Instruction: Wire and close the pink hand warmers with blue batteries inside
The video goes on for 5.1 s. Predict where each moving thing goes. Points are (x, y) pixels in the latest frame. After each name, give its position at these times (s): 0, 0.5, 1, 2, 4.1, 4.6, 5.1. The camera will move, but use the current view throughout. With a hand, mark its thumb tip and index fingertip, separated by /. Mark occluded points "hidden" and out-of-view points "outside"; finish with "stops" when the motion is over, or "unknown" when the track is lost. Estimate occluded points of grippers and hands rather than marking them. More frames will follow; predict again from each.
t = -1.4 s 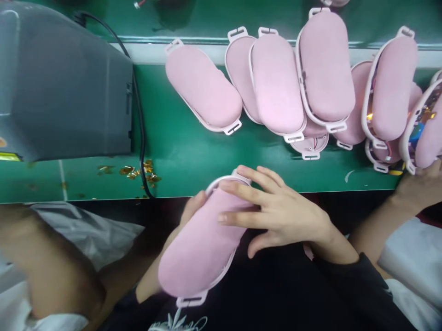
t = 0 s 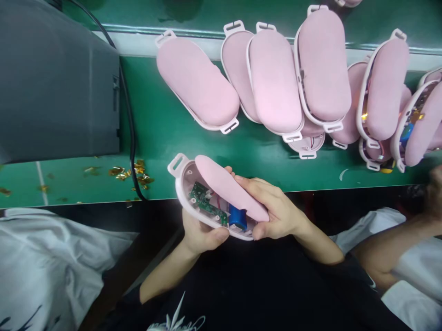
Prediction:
pink hand warmer with blue battery: (222, 199) (216, 203) (240, 218) (245, 209) (254, 217) (252, 175) (266, 166)
left hand: (229, 233)/(217, 173) (225, 233)/(224, 179) (234, 257)/(243, 188) (258, 250)/(248, 172) unknown
right hand: (254, 250)/(235, 177) (240, 252)/(225, 193) (252, 239)/(243, 161) (259, 218)/(244, 160) (265, 244)/(240, 198) (264, 191)/(253, 164) (268, 171)/(265, 158)

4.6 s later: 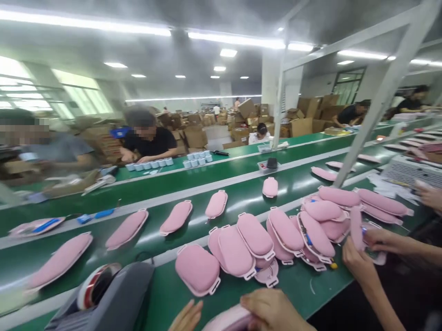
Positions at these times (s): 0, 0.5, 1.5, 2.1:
pink hand warmer with blue battery: (231, 321) (239, 305) outside outside
right hand: outside/(232, 309) (241, 309)/(238, 297) outside outside/(232, 318)

